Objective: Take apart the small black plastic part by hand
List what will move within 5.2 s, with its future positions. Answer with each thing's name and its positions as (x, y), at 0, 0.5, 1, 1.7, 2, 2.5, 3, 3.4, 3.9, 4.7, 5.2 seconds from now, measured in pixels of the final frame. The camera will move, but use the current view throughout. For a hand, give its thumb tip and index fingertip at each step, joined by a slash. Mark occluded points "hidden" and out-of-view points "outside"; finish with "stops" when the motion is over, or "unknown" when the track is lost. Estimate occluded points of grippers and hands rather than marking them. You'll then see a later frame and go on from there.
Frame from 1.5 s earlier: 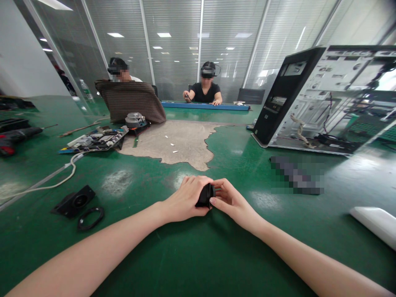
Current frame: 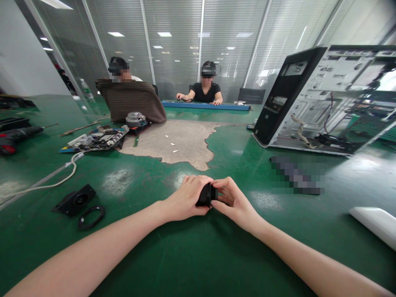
left hand: (214, 206)/(222, 183) (215, 205)/(221, 183) (220, 211)/(222, 179) (220, 212)/(222, 185) (220, 210)/(220, 183) (215, 204)/(220, 184) stops
right hand: (220, 201)/(224, 190) (216, 199)/(218, 188) (219, 194)/(218, 187) (219, 198)/(220, 190) (218, 198)/(217, 189) (219, 194)/(218, 188) (219, 200)/(218, 190) (218, 195)/(217, 186) stops

